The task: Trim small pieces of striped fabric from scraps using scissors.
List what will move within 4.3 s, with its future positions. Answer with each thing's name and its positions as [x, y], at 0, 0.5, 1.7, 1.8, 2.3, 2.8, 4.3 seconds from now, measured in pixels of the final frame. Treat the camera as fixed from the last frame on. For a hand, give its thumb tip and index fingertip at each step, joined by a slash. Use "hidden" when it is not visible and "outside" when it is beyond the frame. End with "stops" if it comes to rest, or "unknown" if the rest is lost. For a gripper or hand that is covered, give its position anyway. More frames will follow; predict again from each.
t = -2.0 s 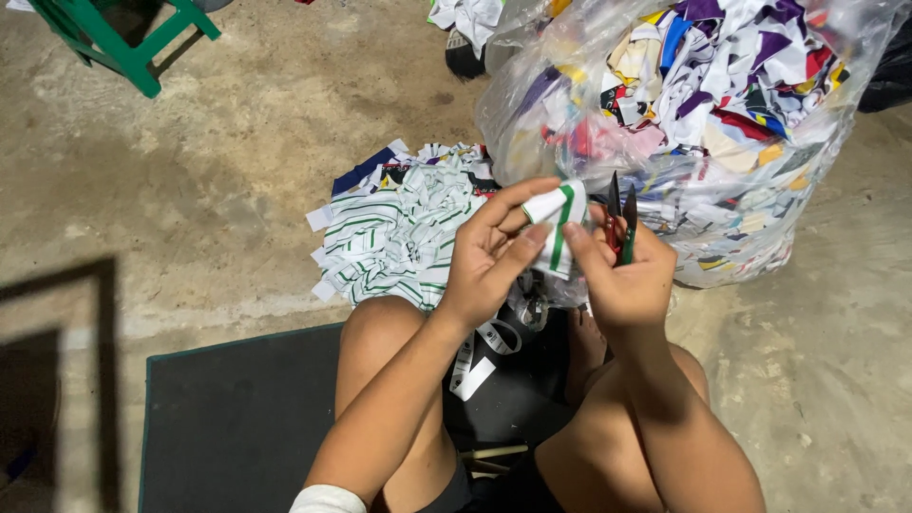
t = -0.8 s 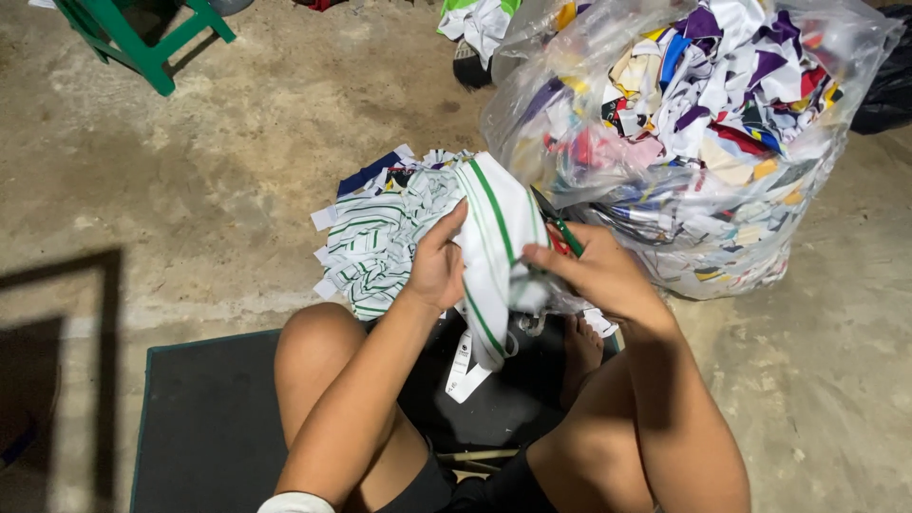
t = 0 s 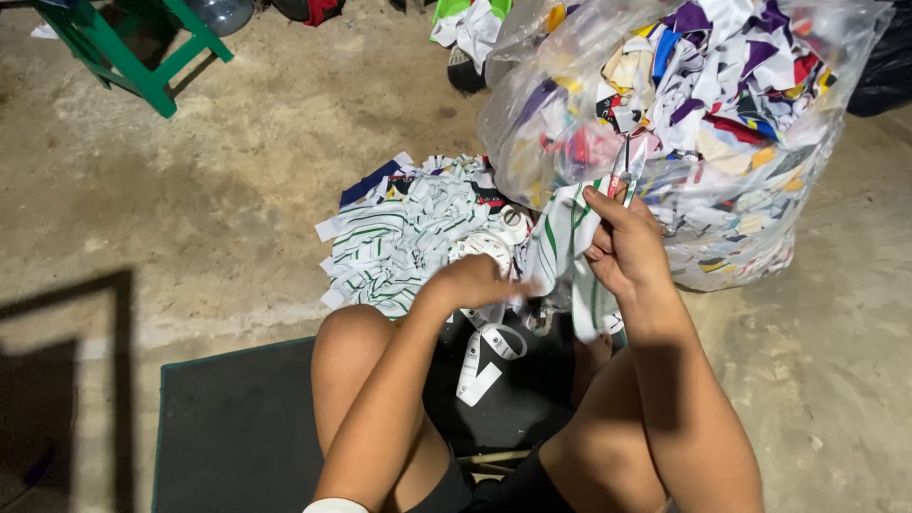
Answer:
red and green thread snips: [626, 174] [662, 161] [681, 165] [671, 167] [656, 172] [575, 191] [625, 181]
white fabric piece with green stripes: [573, 249] [560, 208] [589, 222] [585, 227] [557, 231] [527, 228] [550, 223]
left hand: [543, 291]/[496, 299] [550, 261]/[574, 237] [557, 236]/[533, 217] [556, 230]/[526, 199] [531, 211]/[528, 193] [503, 198]/[500, 184] [531, 220]/[526, 193]
right hand: [586, 193]/[600, 198] [622, 189]/[639, 198] [631, 179]/[640, 159] [623, 181]/[629, 161] [607, 190]/[606, 170] [538, 219]/[544, 192] [577, 210]/[581, 188]

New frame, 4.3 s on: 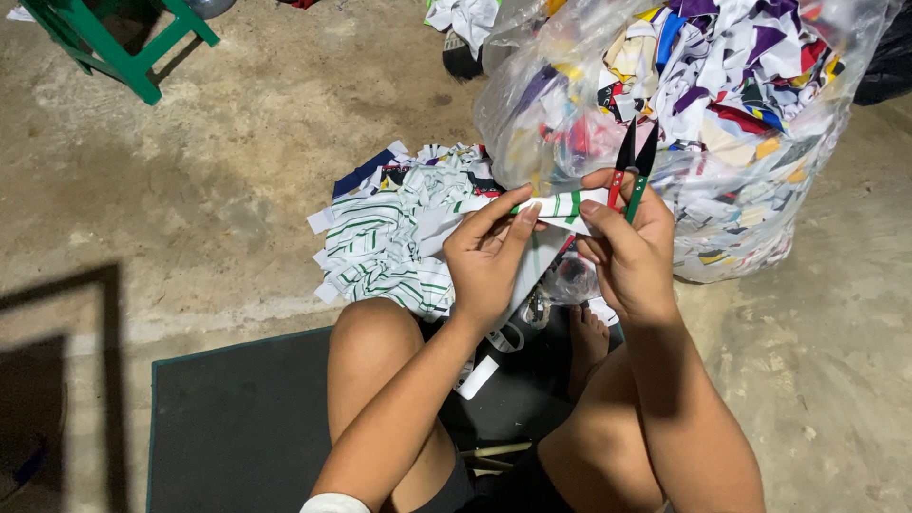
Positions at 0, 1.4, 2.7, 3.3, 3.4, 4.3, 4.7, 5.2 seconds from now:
red and green thread snips: [631, 172] [664, 172] [707, 161] [597, 192] [600, 193] [614, 186] [551, 248] [549, 247]
white fabric piece with green stripes: [553, 217] [548, 198] [558, 290] [510, 223] [526, 235] [516, 246] [493, 221] [508, 229]
left hand: [533, 213]/[527, 184] [556, 225]/[530, 174] [524, 290]/[539, 292] [506, 204]/[514, 193] [516, 218]/[514, 210] [516, 209]/[508, 181] [513, 215]/[495, 168] [524, 231]/[512, 187]
right hand: [581, 203]/[586, 179] [609, 198]/[607, 175] [661, 168]/[663, 161] [563, 211]/[563, 198] [567, 211]/[565, 200] [598, 194]/[579, 198] [570, 233]/[524, 258] [564, 239]/[528, 265]

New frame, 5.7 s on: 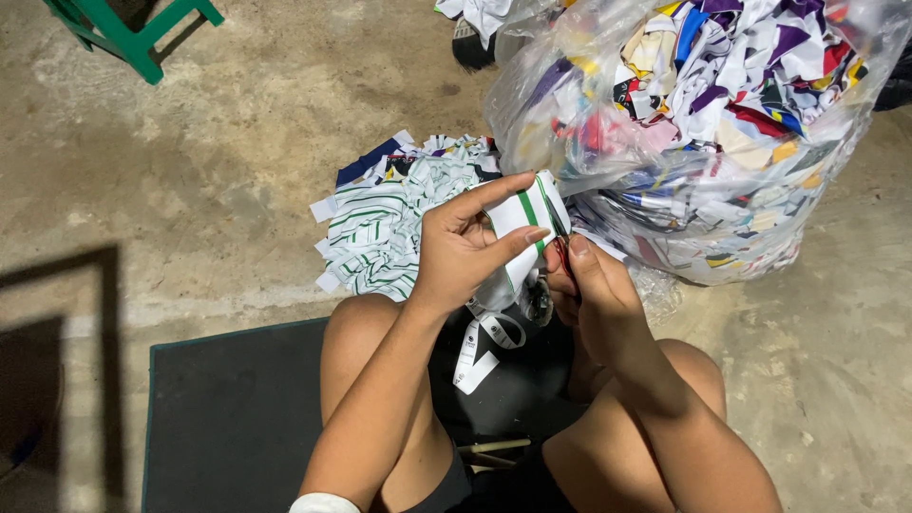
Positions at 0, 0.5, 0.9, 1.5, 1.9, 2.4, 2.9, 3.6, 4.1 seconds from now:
red and green thread snips: [561, 245] [561, 240] [561, 239] [562, 244] [601, 222] [615, 207] [589, 232] [560, 239] [564, 241]
white fabric piece with green stripes: [523, 225] [525, 226] [526, 228] [523, 222] [549, 235] [562, 247] [541, 253] [503, 203] [506, 214]
left hand: [539, 231]/[528, 176] [545, 234]/[531, 177] [546, 235]/[532, 178] [531, 235]/[518, 176] [538, 226]/[552, 190] [557, 223]/[563, 196] [544, 201]/[536, 176] [524, 203]/[493, 138] [528, 215]/[502, 143]
right hand: [578, 241]/[545, 268] [577, 238]/[546, 270] [576, 239]/[547, 271] [577, 238]/[546, 270] [562, 240]/[575, 229] [585, 217]/[591, 226] [575, 240]/[575, 244] [583, 236]/[541, 256] [582, 235]/[543, 259]

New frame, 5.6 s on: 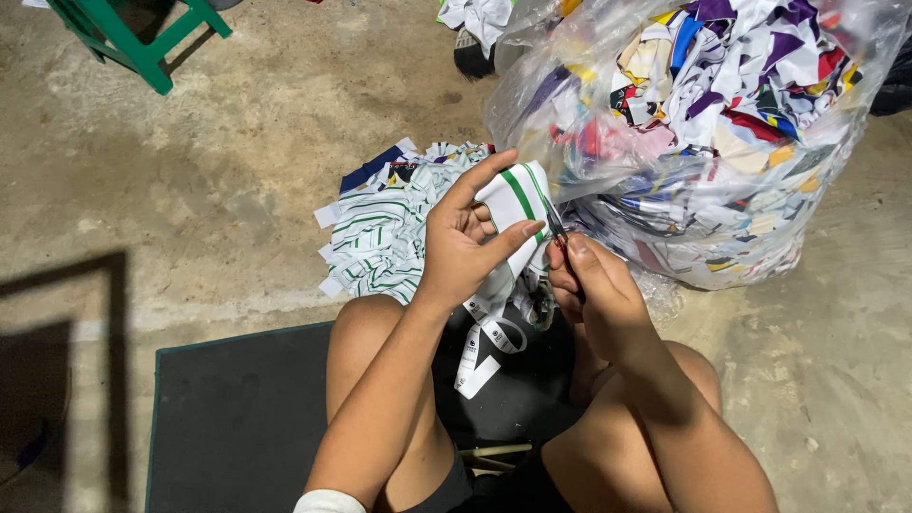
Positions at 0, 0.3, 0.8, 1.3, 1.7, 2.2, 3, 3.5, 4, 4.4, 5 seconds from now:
red and green thread snips: [559, 234] [558, 234] [558, 233] [558, 233] [560, 234] [571, 235] [573, 233] [573, 232] [572, 233] [566, 238] [598, 235]
white fabric piece with green stripes: [517, 214] [518, 214] [519, 214] [520, 214] [521, 215] [533, 220] [536, 221] [536, 221] [534, 221] [520, 222] [558, 258]
left hand: [536, 227]/[510, 154] [537, 227]/[512, 156] [542, 230]/[513, 155] [542, 231]/[514, 157] [534, 229]/[507, 157] [546, 243]/[525, 164] [550, 242]/[531, 167] [548, 247]/[532, 170] [551, 247]/[534, 169] [542, 237]/[515, 155] [571, 275]/[572, 219]
right hand: [577, 238]/[549, 263] [576, 238]/[550, 265] [579, 239]/[555, 268] [576, 238]/[554, 269] [577, 237]/[553, 268] [587, 236]/[560, 264] [589, 234]/[562, 267] [589, 233]/[562, 267] [585, 235]/[561, 270] [582, 236]/[555, 266] [568, 241]/[579, 261]

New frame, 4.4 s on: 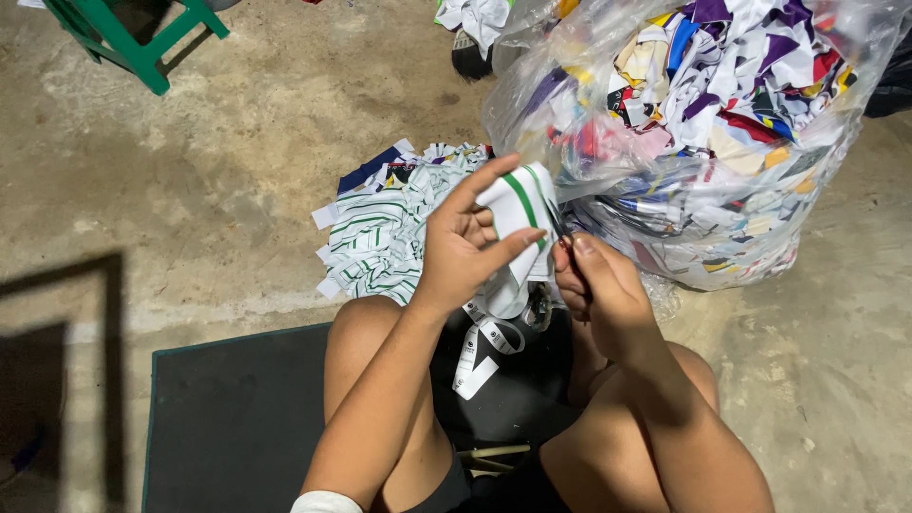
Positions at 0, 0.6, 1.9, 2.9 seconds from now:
red and green thread snips: [564, 239] [596, 236] [568, 259] [592, 227]
white fabric piece with green stripes: [519, 224] [557, 259] [522, 263] [536, 278]
left hand: [541, 239]/[514, 157] [570, 277]/[571, 220] [521, 229]/[513, 261] [532, 219]/[529, 211]
right hand: [581, 238]/[554, 267] [567, 242]/[578, 262] [556, 273]/[550, 268] [562, 239]/[568, 233]

